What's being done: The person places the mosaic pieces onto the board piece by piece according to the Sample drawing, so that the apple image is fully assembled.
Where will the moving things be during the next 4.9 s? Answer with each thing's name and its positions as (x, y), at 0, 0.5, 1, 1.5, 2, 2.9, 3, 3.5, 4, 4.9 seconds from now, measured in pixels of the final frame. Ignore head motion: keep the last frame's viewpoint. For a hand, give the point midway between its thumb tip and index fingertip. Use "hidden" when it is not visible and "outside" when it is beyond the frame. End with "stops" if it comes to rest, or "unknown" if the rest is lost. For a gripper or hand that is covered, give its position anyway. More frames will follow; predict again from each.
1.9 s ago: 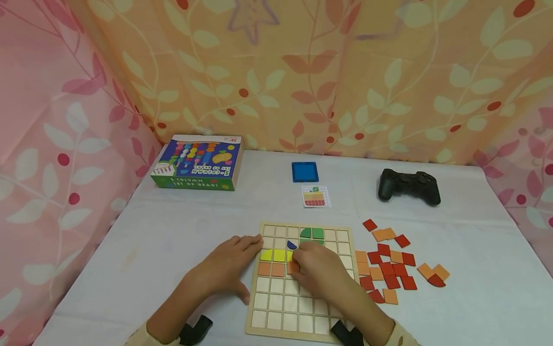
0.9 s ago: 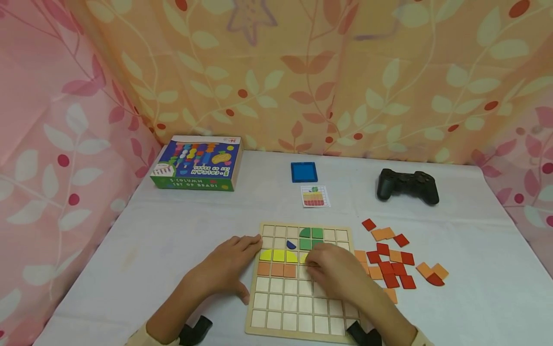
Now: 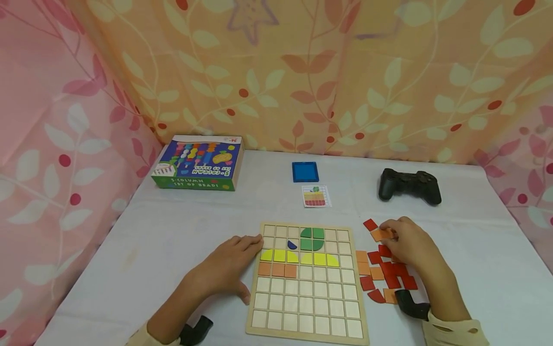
orange square tile: (387, 235) (388, 237) (379, 233) (353, 241) (310, 264) (306, 272) stops
orange square tile: (378, 235) (378, 235) (378, 235) (378, 235) (378, 235) (378, 235) (376, 234) (370, 234) (370, 238) (361, 242)
right hand: (382, 238) (384, 241) (379, 234) (350, 240) (309, 266) (329, 249) (345, 241) (369, 243) (367, 244) (361, 241)

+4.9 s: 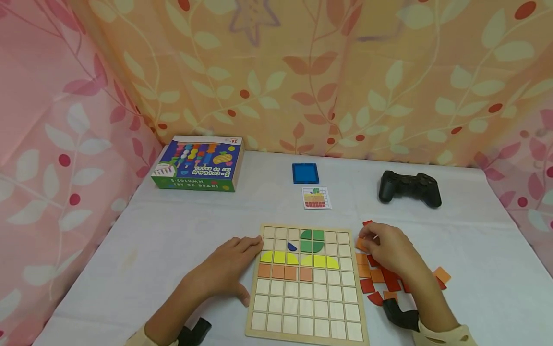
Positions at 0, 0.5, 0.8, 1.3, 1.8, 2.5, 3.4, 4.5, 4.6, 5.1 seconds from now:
orange square tile: (361, 244) (351, 247) (339, 257) (323, 275) stops
orange square tile: (361, 259) (361, 259) hidden hidden hidden (362, 258) (364, 252) (335, 268) (333, 275) hidden
right hand: (361, 243) (350, 246) (335, 257) (320, 277) (313, 277) (362, 263) (364, 254) (336, 269) (334, 272) (310, 276)

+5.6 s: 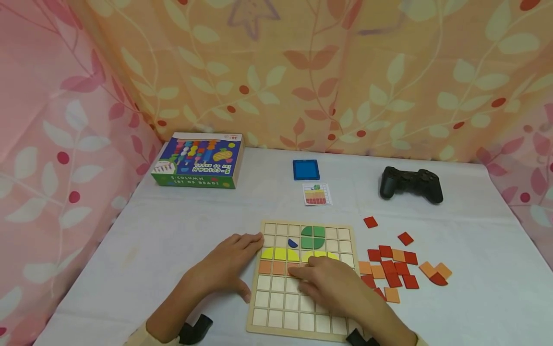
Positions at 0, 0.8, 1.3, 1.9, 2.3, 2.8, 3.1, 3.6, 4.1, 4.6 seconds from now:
wooden mosaic grid board: (308, 280) (308, 280) (308, 280) (308, 280) (308, 280) (308, 280) (308, 280) (308, 280) (308, 280) (309, 261)
orange square tile: (365, 267) (365, 267) (365, 268) (364, 264) (334, 258) (280, 266) (261, 277) (265, 267) (270, 258) (270, 258)
right hand: (291, 282) (364, 273) (363, 275) (360, 264) (331, 258) (278, 266) (261, 278) (261, 306) (257, 319) (267, 302)

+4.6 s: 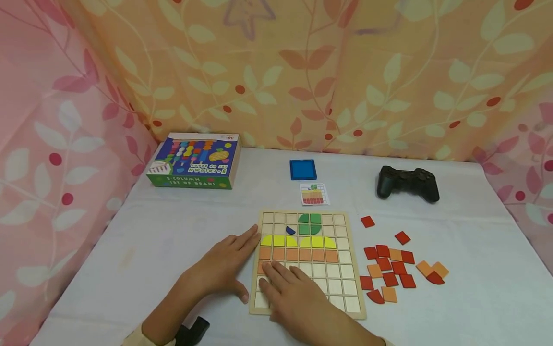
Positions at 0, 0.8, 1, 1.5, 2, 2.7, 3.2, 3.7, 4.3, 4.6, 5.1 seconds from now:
orange square tile: (389, 294) (392, 296) (393, 297) (395, 298) (400, 298) (392, 293) (357, 274) (306, 257) (279, 256) stops
right hand: (264, 303) (332, 293) (363, 299) (375, 300) (392, 301) (386, 296) (354, 274) (303, 260) (275, 258) (271, 273) (318, 275)

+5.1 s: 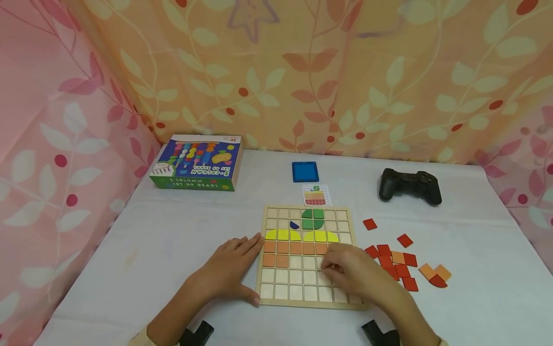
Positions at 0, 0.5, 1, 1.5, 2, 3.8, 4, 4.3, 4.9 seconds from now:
orange square tile: (379, 272) (379, 271) (380, 268) (370, 263) (339, 257) (296, 261) stops
orange square tile: (442, 273) (442, 273) (442, 273) (442, 273) (442, 273) hidden (441, 271) (427, 265) (408, 260)
orange square tile: (427, 272) (427, 272) (427, 272) (427, 272) (427, 272) (427, 272) (427, 272) (417, 265) hidden
right hand: (321, 277) (377, 277) (378, 277) (372, 266) (339, 258) unknown

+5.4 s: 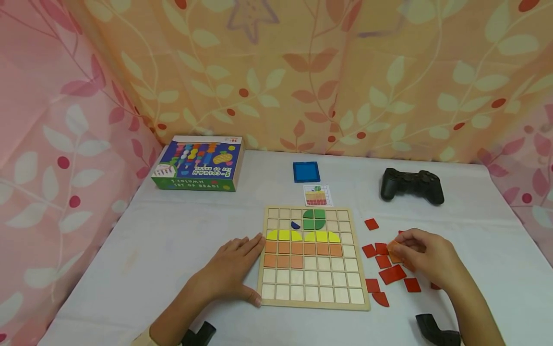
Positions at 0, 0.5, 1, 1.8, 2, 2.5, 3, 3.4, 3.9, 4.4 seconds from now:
orange square tile: (392, 247) (371, 243) (327, 249) (309, 262) stops
orange square tile: (395, 258) (395, 258) (395, 258) (395, 258) (395, 258) (396, 258) (396, 258) (391, 252) (383, 248) (362, 246)
right hand: (394, 248) (373, 242) (327, 246) (310, 274) (315, 271) (374, 252) (392, 260) (393, 253) (385, 249) (363, 246)

